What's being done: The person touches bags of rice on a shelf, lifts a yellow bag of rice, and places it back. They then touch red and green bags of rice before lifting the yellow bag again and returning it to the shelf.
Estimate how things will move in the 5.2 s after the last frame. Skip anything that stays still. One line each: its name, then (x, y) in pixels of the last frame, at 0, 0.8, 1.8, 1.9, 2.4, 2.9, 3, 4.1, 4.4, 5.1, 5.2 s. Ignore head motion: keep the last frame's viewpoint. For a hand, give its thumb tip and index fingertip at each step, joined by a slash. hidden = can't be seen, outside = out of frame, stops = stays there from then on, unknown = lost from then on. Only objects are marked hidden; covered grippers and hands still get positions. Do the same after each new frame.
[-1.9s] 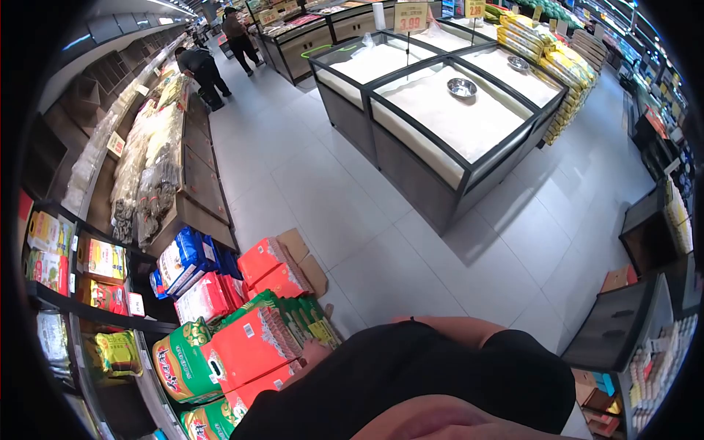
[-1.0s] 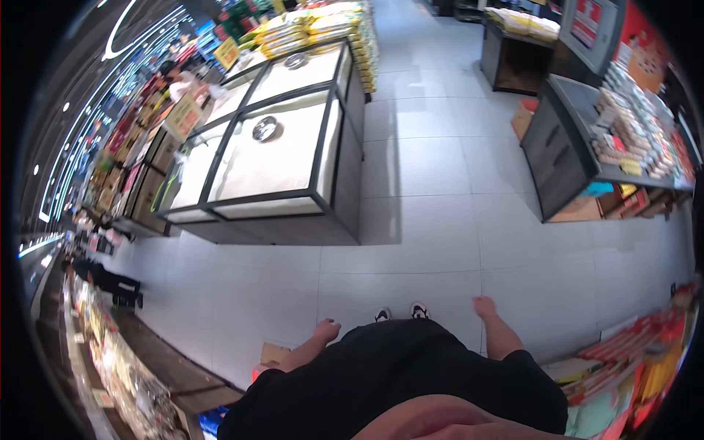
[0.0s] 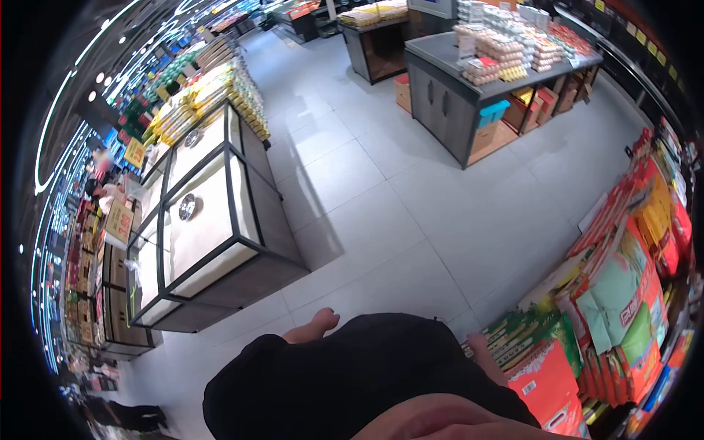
yellow bag of rice: (655, 211) (655, 211) (655, 211) (655, 211) (655, 211) (655, 211) (655, 211) (654, 223) (655, 221) (649, 234) (648, 234)
left hand: (338, 316)/(333, 313) (400, 290)/(393, 286) (477, 211)/(472, 208) (482, 206)/(476, 204) (489, 203)/(484, 201) (554, 172)/(549, 170) (561, 170)/(557, 168) (630, 150)/(631, 151) (661, 172)/(665, 174) (664, 186)/(671, 191) (662, 184)/(670, 191)
right hand: (465, 339)/(469, 338) (503, 341)/(502, 343) (567, 273)/(566, 276) (582, 262)/(583, 264) (633, 251)/(638, 254) (647, 225)/(651, 230) (650, 221)/(654, 226) (661, 206)/(666, 215) (662, 205)/(667, 214) (663, 206)/(665, 215) (661, 203)/(662, 211)

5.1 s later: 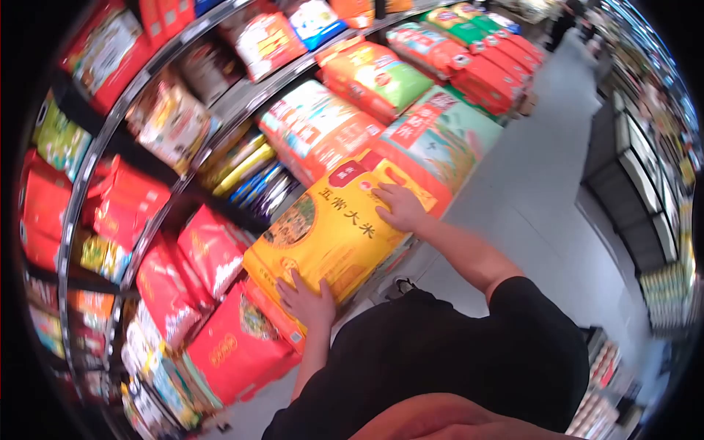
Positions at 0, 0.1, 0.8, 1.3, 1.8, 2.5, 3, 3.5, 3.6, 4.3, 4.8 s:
yellow bag of rice: (330, 231) (331, 233) (332, 231) (321, 209) stops
left hand: (322, 282)/(291, 270) (327, 288)/(293, 272) (325, 300)/(309, 284) (460, 263)/(461, 248) (473, 229)/(468, 211) (490, 156)/(485, 142) (489, 136)/(484, 125) (512, 128)/(506, 118) (526, 128)/(520, 118) (545, 119)/(540, 111) (529, 73)/(523, 68)
right hand: (379, 210)/(377, 192) (385, 217)/(388, 199) (471, 351)/(476, 352) (498, 326)/(496, 329) (489, 361)/(485, 368) (514, 321)/(512, 321) (546, 248)/(545, 251) (552, 266)/(548, 270) (554, 265)/(552, 261) (569, 243)/(566, 248) (577, 195)/(576, 197)

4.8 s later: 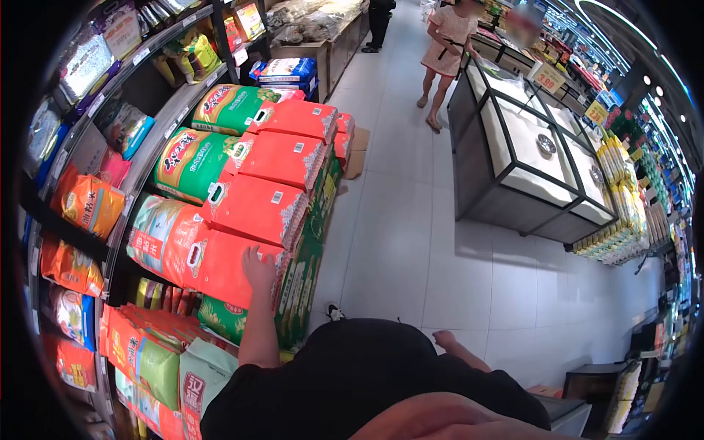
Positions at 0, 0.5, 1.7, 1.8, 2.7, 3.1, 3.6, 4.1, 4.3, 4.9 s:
left hand: (267, 255)/(256, 246) (265, 251)/(249, 242) (260, 222)/(243, 228) (259, 221)/(241, 228) (256, 223)/(238, 232) (277, 207)/(260, 219) (298, 188)/(282, 203) (301, 189)/(285, 203) stops
right hand: (431, 337)/(432, 335) (413, 302)/(416, 301) (406, 212)/(411, 214) (399, 207)/(402, 208) (275, 152)/(264, 145) stops

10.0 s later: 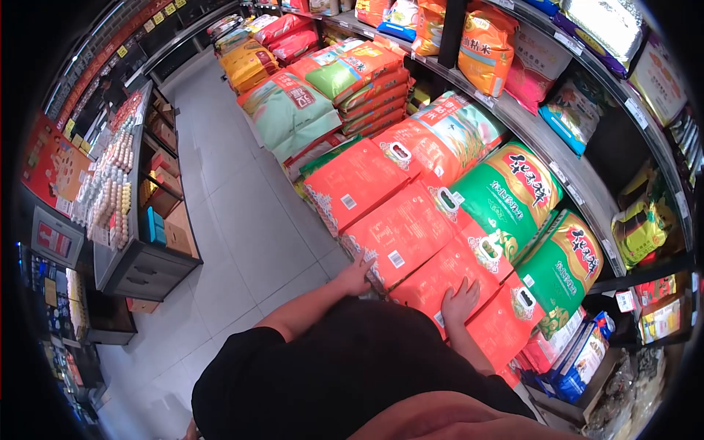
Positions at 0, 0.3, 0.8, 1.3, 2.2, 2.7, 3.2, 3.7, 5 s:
left hand: (368, 285)/(373, 258) (368, 285)/(373, 259) (367, 283)/(374, 258) (324, 265)/(325, 256) (236, 269)/(237, 270) (232, 273)/(233, 277) (203, 197)/(203, 201) (201, 204)/(202, 210) (181, 165)/(182, 170)
right hand: (453, 289)/(469, 278) (453, 289)/(469, 279) (445, 284)/(463, 271) (384, 250)/(400, 227) (337, 180)/(350, 166) (283, 136)/(289, 123) (257, 86)/(262, 77) (255, 80)/(262, 73) (230, 52)/(236, 45)

